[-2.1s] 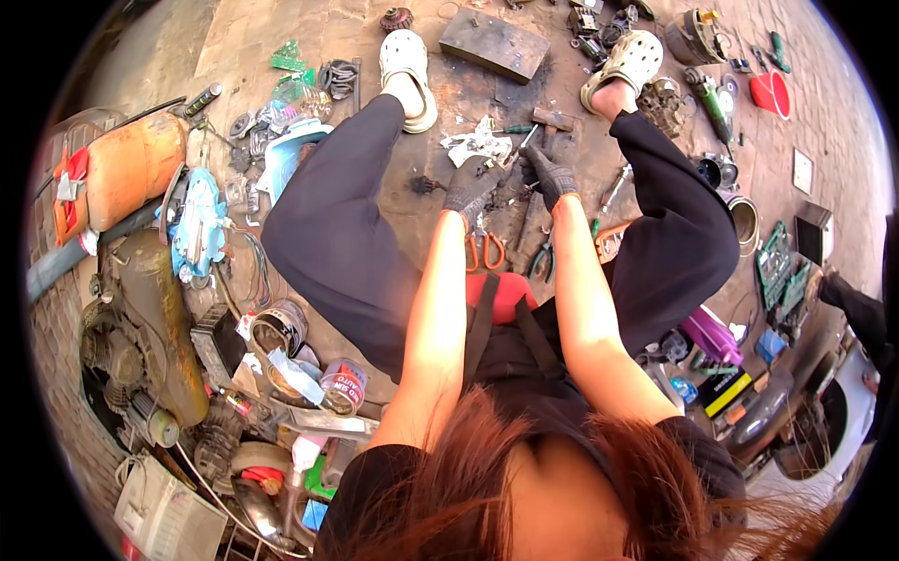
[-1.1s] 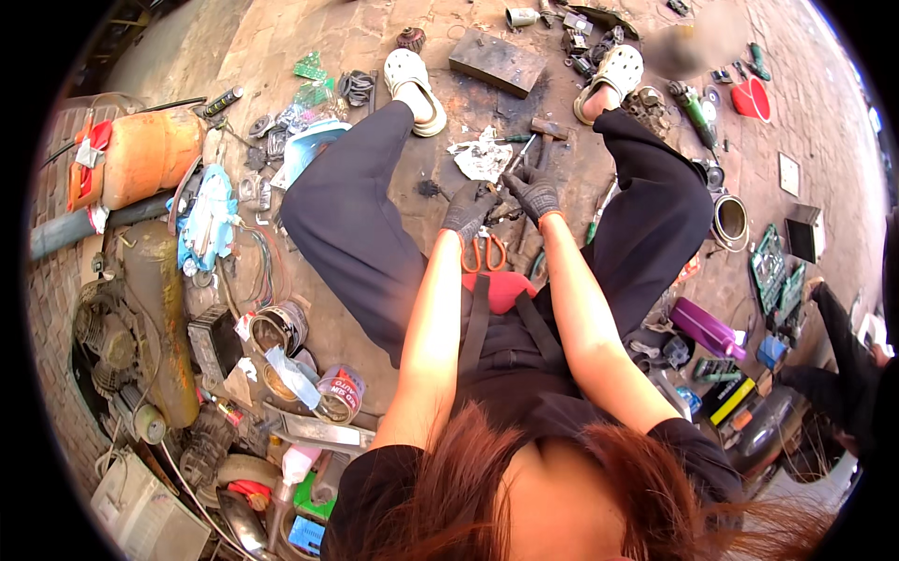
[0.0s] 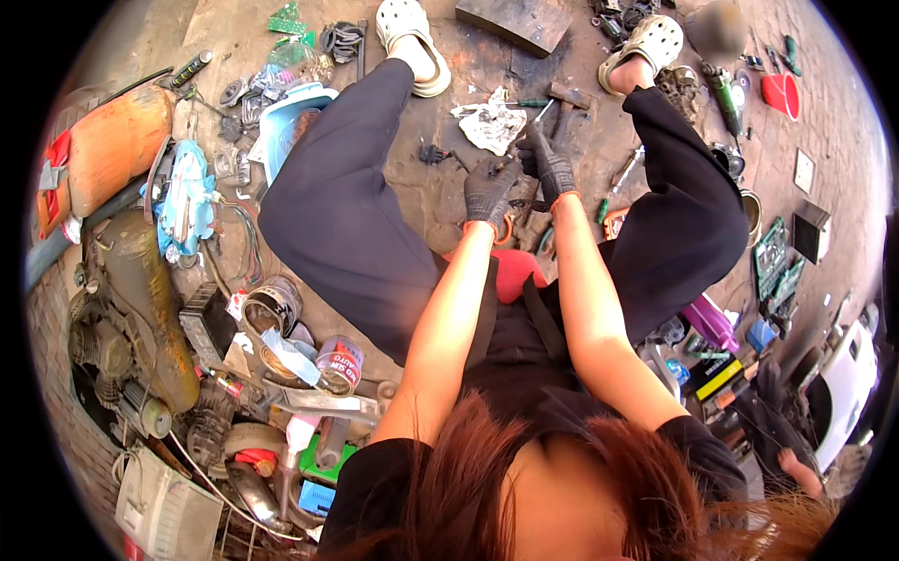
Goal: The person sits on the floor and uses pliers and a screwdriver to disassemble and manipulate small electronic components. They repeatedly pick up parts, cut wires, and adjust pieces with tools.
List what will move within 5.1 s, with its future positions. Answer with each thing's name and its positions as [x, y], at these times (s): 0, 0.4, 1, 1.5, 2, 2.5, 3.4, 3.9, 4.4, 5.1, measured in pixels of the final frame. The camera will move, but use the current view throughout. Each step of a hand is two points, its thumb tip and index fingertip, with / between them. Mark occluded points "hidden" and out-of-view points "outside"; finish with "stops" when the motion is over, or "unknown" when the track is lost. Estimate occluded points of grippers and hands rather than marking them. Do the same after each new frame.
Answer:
black switch assembly with power cord: [506, 163] [524, 182] [527, 222] [547, 207] [553, 210] [552, 211] [526, 220] [523, 215] hidden hidden
small brass piece: hidden hidden hidden [504, 64] [490, 22] hidden hidden hidden [477, 44] [455, 40]
small green-handled screwdriver: [528, 104] [528, 104] [528, 104] [528, 104] [528, 104] [521, 95] [477, 102] stops
left hand: [516, 165]/[513, 162] [529, 180]/[520, 179] [555, 214]/[551, 215] [559, 206]/[550, 206] [561, 208]/[552, 205] [560, 211]/[550, 208] [556, 214]/[551, 213] [556, 208]/[550, 204] unknown
right hand: [531, 127]/[518, 149] [537, 132]/[544, 137] [511, 109]/[537, 103] [504, 62]/[504, 65] [525, 23]/[526, 22] [546, 111]/[549, 100] [532, 119]/[540, 116] [501, 90]/[508, 83] [477, 51]/[493, 51] [457, 41]/[461, 54]

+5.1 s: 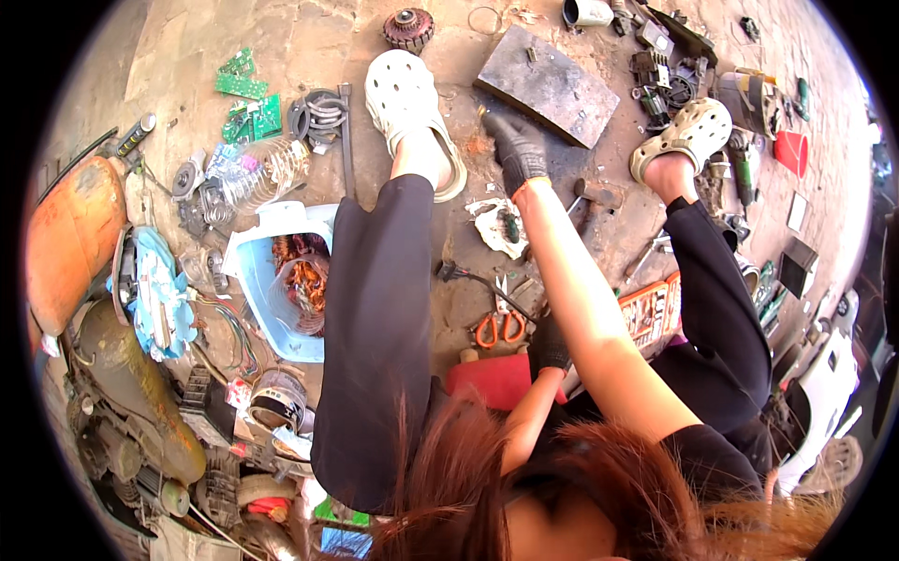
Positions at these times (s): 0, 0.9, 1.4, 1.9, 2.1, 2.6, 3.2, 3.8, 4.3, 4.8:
black switch assembly with power cord: hidden [536, 316] [560, 316] [537, 319] [537, 321] [565, 317] [566, 318] [564, 317] [553, 297] [540, 326]
dirty white rag: [496, 226] [511, 219] [577, 169] [567, 88] [567, 88] [645, 100] [645, 89] [634, 150] [598, 270] [592, 275]
small brass piece: [483, 111] [549, 68] stops
right hand: [486, 113]/[486, 125] [534, 230]/[541, 208] [593, 178]/[595, 165] [543, 105]/[556, 93] [548, 105]/[557, 93] [626, 111]/[634, 104] [631, 97]/[638, 93] [626, 162]/[633, 157] [602, 241]/[607, 231] [565, 324]/[568, 305]

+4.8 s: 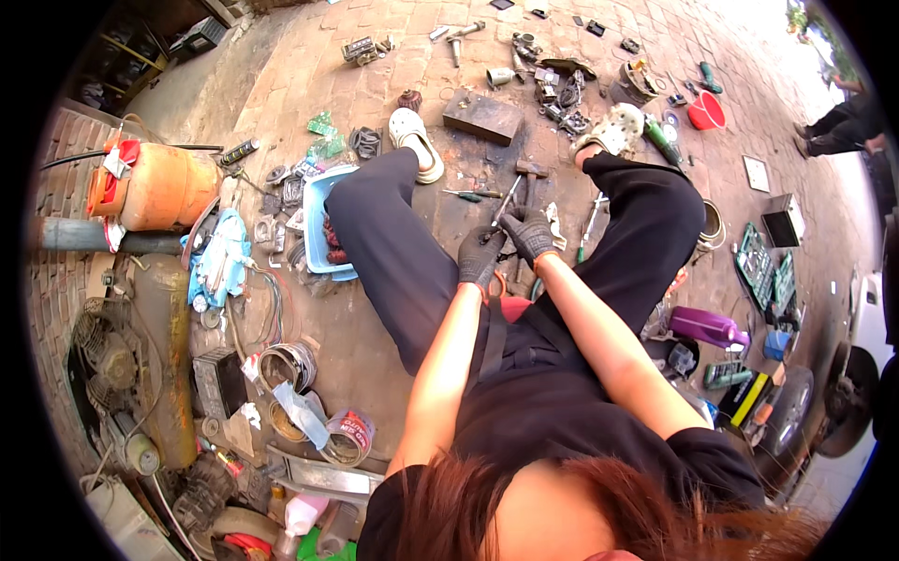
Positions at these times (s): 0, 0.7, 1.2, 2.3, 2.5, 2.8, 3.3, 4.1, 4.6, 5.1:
black switch assembly with power cord: [492, 234] [485, 165] [496, 159] [497, 155] [498, 152] [499, 152] [491, 158] [504, 197] [505, 218] [506, 209]
hammer: [531, 188] [529, 198] [543, 199] [515, 149] [519, 149] [522, 150] [537, 151] [542, 186] [549, 187] [549, 187]
left hand: [501, 234]/[496, 230] [490, 164]/[487, 162] [502, 157]/[497, 157] [504, 152]/[497, 157] [507, 150]/[499, 156] [506, 151]/[498, 155] [495, 156]/[489, 160] [510, 198]/[506, 190] [496, 208]/[498, 201] [492, 192]/[507, 187]
right hand: [502, 217]/[508, 217] [519, 210]/[532, 216] [533, 214]/[544, 223] [514, 162]/[526, 170] [520, 163]/[531, 169] [517, 164]/[530, 171] [529, 163]/[535, 175] [524, 180]/[531, 188] [541, 192]/[532, 201] [533, 188]/[515, 200]

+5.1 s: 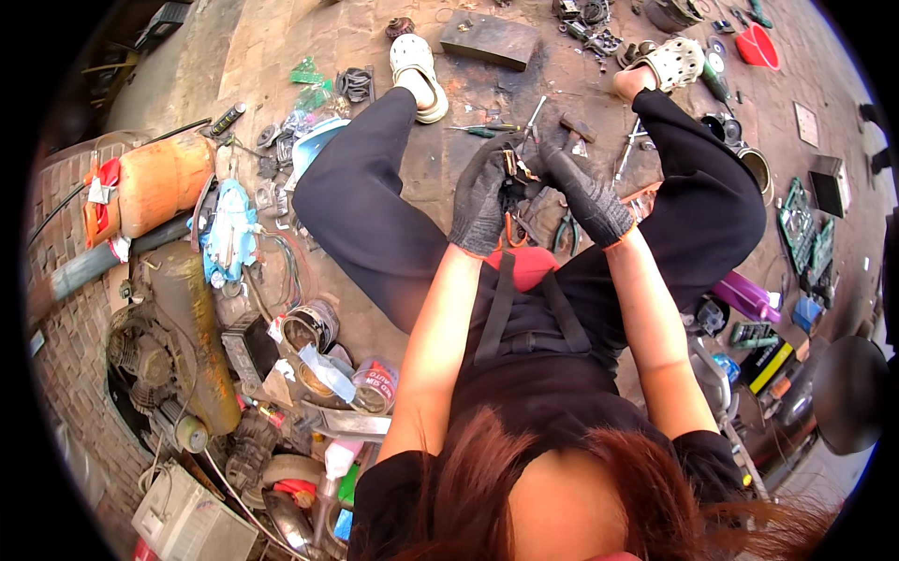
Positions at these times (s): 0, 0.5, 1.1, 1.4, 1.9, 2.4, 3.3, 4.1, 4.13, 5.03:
black switch assembly with power cord: [514, 171] [511, 176] [502, 156] [502, 158] [530, 130] [541, 132] [544, 120] [539, 123] [536, 120] [421, 122]
left hand: [496, 152]/[517, 138] [510, 144]/[534, 141] [496, 129]/[530, 130] [508, 137]/[533, 126] [454, 116]/[510, 109] [519, 125]/[541, 118] [550, 132]/[534, 99] [537, 129]/[538, 111] [534, 126]/[535, 109] [432, 121]/[446, 119]
right hand: [548, 148]/[527, 157] [507, 194]/[531, 181] [535, 168]/[551, 130] [519, 171]/[520, 119] [552, 112]/[561, 86] [556, 110]/[549, 81] [562, 124]/[557, 101] [553, 138]/[551, 104] [554, 136]/[552, 99] [573, 234]/[576, 241]

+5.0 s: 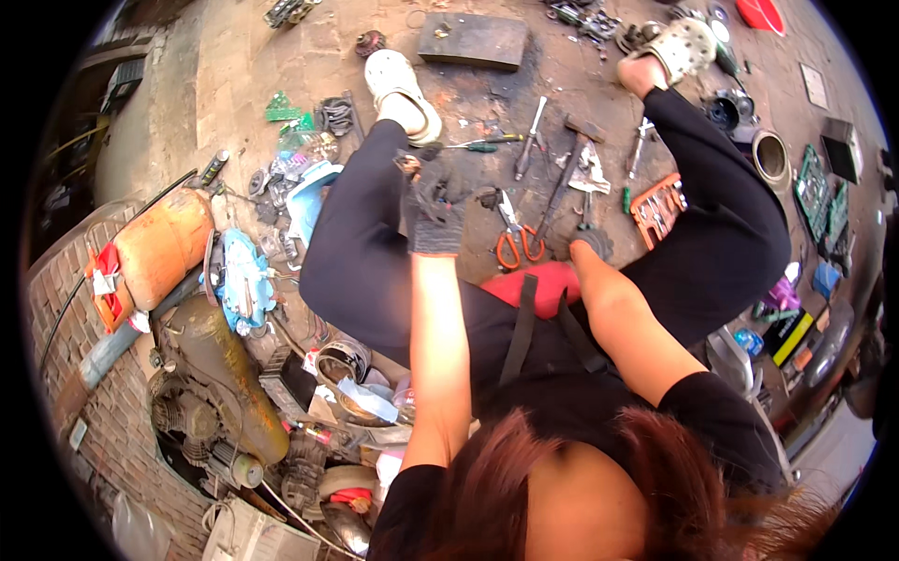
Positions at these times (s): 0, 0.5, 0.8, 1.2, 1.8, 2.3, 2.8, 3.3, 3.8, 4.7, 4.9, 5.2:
black switch assembly with power cord: [416, 171] [434, 165] [462, 171] [492, 177] [518, 149] [543, 157] [547, 171] [543, 168] [502, 69] [510, 95] [547, 96] [547, 77]
green-handled long-nose pliers: [586, 222] [585, 222] [581, 220] [584, 213] [619, 306] [630, 289] [637, 319] [624, 300] [621, 288] [572, 342] [600, 349] [589, 341]
left hand: [427, 168]/[442, 163] [468, 169]/[465, 140] [490, 181]/[485, 145] [517, 195]/[522, 141] [534, 183]/[532, 179] [541, 193]/[535, 184] [554, 212]/[562, 176] [528, 207]/[537, 185] [359, 57]/[375, 61] [498, 76]/[524, 81] [526, 70]/[552, 88] [520, 63]/[546, 82]
right hand: [587, 231]/[591, 237] [571, 235]/[588, 238] [567, 223]/[585, 223] [587, 209]/[578, 196] [674, 268]/[647, 226] [696, 261]/[654, 217] [673, 280]/[647, 245] [670, 259]/[648, 230] [645, 256]/[602, 187] [632, 254]/[617, 248] [654, 266]/[640, 265] [651, 273]/[621, 251]

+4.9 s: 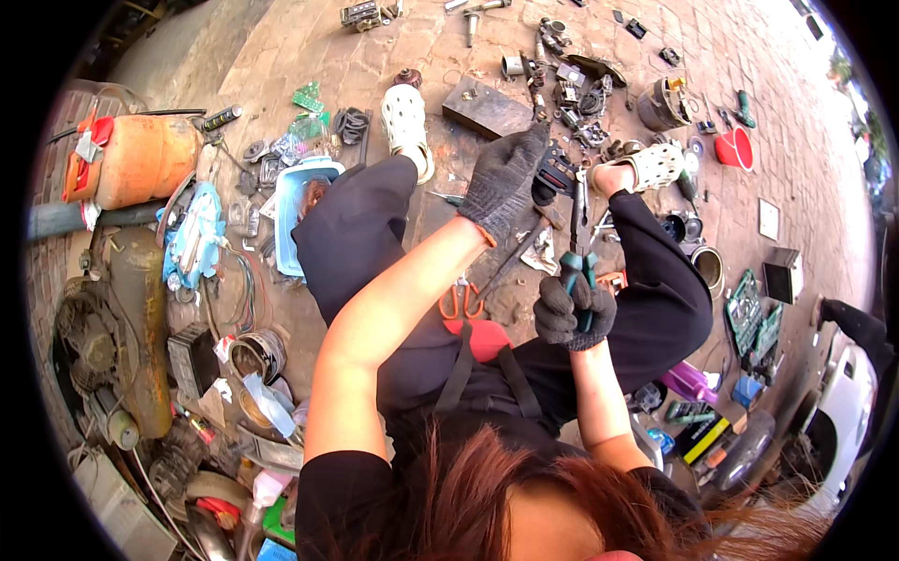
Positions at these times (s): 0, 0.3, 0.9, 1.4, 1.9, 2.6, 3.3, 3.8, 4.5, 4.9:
black switch assembly with power cord: [548, 151] [549, 144] [566, 175] [529, 150] [486, 114] [502, 153] stops
green-handled long-nose pliers: [577, 254] [575, 258] [574, 273] [574, 235] [605, 220] [660, 200] [627, 211] [621, 239] [614, 241] [611, 240]
small dark contact piece: hidden hidden hidden hidden hidden hidden [589, 240] [572, 270] [568, 277] [579, 280]
left hand: [541, 129]/[551, 150] [537, 125]/[548, 146] [566, 157]/[562, 184] [526, 131]/[539, 146] [494, 122]/[507, 130] [516, 292]/[510, 286] [578, 252]/[583, 240] [562, 289]/[557, 270] [553, 306]/[560, 275] [562, 302]/[567, 274]
right hand: [596, 295]/[583, 296] [592, 303]/[569, 284] [592, 320]/[567, 299] [583, 278]/[574, 274] [603, 235]/[587, 224] [657, 225]/[642, 220] [606, 245]/[605, 232] [578, 286]/[585, 262] [587, 274]/[578, 261] [593, 268]/[578, 254]

